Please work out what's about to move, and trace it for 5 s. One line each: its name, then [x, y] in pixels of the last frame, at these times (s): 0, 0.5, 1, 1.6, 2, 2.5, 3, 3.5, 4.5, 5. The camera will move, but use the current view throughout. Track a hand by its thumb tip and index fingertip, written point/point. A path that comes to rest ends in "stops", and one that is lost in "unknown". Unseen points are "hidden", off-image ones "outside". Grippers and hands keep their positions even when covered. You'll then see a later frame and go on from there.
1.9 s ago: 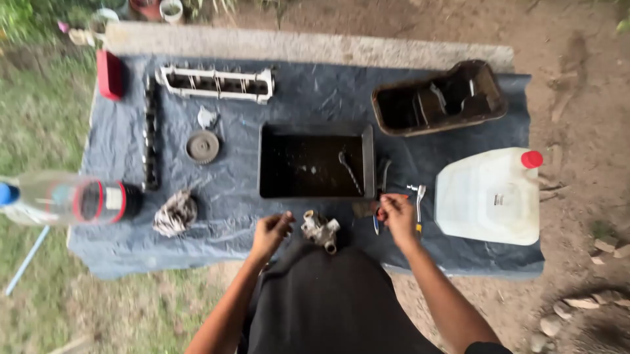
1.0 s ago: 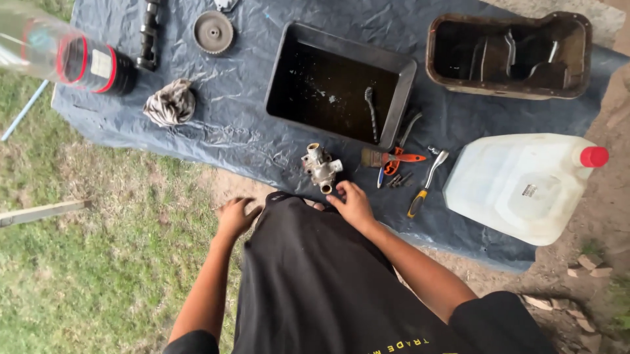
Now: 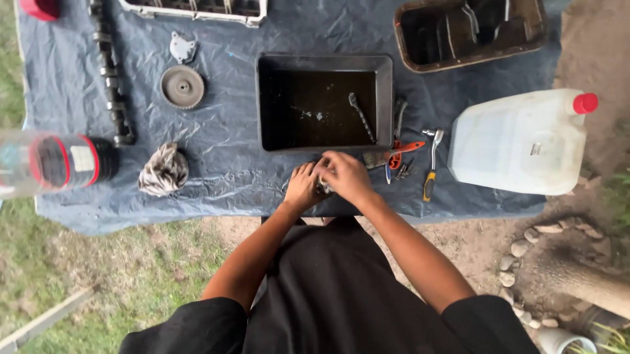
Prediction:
metal thermostat housing: [323, 182] [327, 169] [324, 184] [326, 184] [323, 182] [325, 185] [324, 186] [327, 186] [326, 182] [341, 187]
ratchet wrench with yellow and black handle: [433, 165] [430, 163] [422, 185] [373, 227] [365, 226] [358, 234] [354, 235] [357, 233] [365, 221] [368, 228]
left hand: [327, 196]/[322, 170] [329, 188]/[320, 156] [335, 198]/[318, 158] [335, 197]/[314, 166] [334, 197]/[311, 164] [334, 196]/[313, 166] [336, 198]/[314, 167] [339, 198]/[316, 168] [337, 192]/[316, 160] [333, 202]/[341, 172]
right hand: [321, 171]/[324, 156] [425, 162]/[433, 157] [417, 178]/[417, 170] [356, 213]/[363, 199] [349, 203]/[356, 187] [343, 197]/[348, 193] [340, 197]/[344, 199] [339, 200]/[346, 203] [339, 193]/[348, 181] [356, 200]/[360, 193]

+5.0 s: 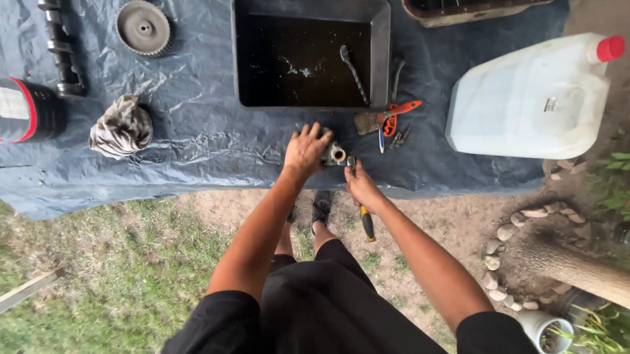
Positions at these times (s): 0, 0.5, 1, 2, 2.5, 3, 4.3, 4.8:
left hand: [322, 170]/[331, 135] [324, 170]/[332, 131] [325, 168]/[328, 125] [324, 167]/[328, 127] [323, 168]/[326, 128] [321, 168]/[327, 129] [319, 164]/[325, 123] [323, 164]/[318, 122]
right hand: [347, 167]/[352, 161] [338, 189]/[356, 161] [353, 201]/[354, 178] [357, 201]/[356, 176] [354, 202]/[354, 172] [352, 202]/[353, 177] [351, 203]/[353, 173] [347, 197]/[352, 173]

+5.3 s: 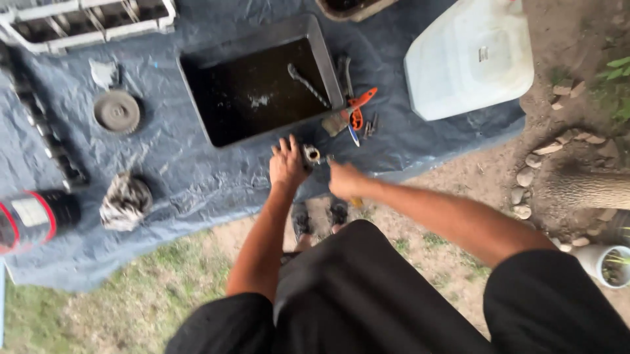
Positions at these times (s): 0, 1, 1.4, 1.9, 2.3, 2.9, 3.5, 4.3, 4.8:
ratchet wrench with yellow and black handle: [343, 180] [349, 173] [342, 186] [345, 161] [344, 187] [352, 155] [343, 188] [338, 191] [350, 166]
right hand: [334, 182]/[333, 170] [340, 184]/[340, 177] [348, 202]/[338, 172] [333, 170]/[343, 171] [348, 203]/[339, 173] [341, 164]/[336, 149] [343, 202]/[333, 171] [338, 204]/[334, 174] [339, 175]/[336, 166]

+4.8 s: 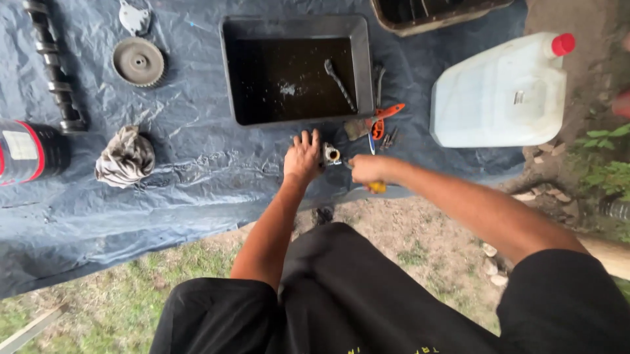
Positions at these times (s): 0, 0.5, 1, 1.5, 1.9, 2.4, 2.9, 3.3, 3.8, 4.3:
ratchet wrench with yellow and black handle: [364, 173] [358, 190] [363, 189] [361, 192] [360, 191] [362, 180] [350, 192] [364, 179] [358, 182] [371, 169]
right hand: [353, 180]/[349, 171] [352, 204]/[348, 170] [352, 195]/[350, 167] [348, 207]/[344, 174] [351, 201]/[349, 173] [352, 179]/[348, 170] [345, 201]/[348, 175] [351, 180]/[350, 166] [355, 190]/[352, 166] [344, 161]/[346, 159]

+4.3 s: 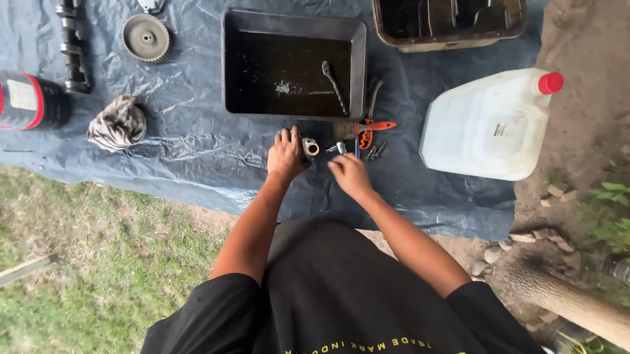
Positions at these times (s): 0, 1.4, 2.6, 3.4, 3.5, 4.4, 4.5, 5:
metal thermostat housing: [307, 148] [306, 152] [301, 156] [303, 152] [303, 152] [294, 146] [293, 146] [269, 101]
left hand: [310, 167]/[294, 126] [310, 169]/[291, 132] [183, 171]/[143, 175] [308, 183]/[293, 141] [315, 180]/[303, 135] [304, 164]/[284, 130] [303, 164]/[284, 130] [288, 112]/[250, 75]
right hand: [329, 164]/[333, 162] [314, 160]/[317, 160] [320, 161]/[321, 158] [320, 157]/[322, 156] [319, 159]/[321, 158] [304, 154]/[305, 152] [303, 154]/[304, 152] [295, 110]/[297, 107]

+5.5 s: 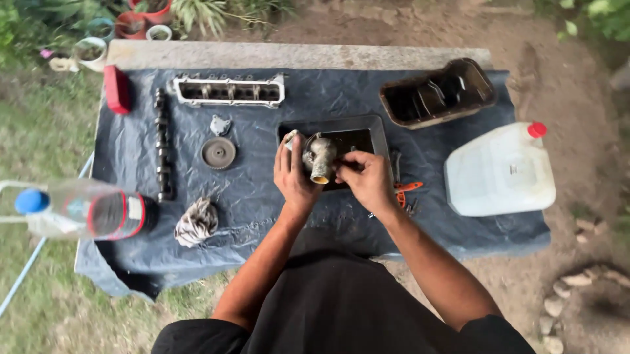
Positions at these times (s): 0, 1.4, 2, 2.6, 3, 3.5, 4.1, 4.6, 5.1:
metal thermostat housing: [317, 157] [319, 221] [319, 211] [325, 230] [330, 239] [339, 241] [344, 226] [337, 212] [334, 201]
ratchet wrench with yellow and black handle: hidden [393, 227] [376, 207] [351, 235] [358, 241] [385, 220] [395, 219] [381, 208] [368, 195]
left hand: [327, 175]/[298, 135] [335, 239]/[320, 200] [335, 231]/[323, 187] [329, 244]/[316, 207] [332, 252]/[321, 213] [342, 235]/[337, 216] [357, 225]/[348, 204] [344, 202]/[339, 189] [339, 193]/[335, 175]
right hand: [339, 167]/[336, 163] [380, 223]/[376, 207] [351, 212]/[348, 198] [338, 204]/[340, 216] [341, 217]/[342, 222] [360, 248]/[359, 227] [389, 262]/[390, 232] [364, 239]/[375, 213] [354, 224]/[364, 197]

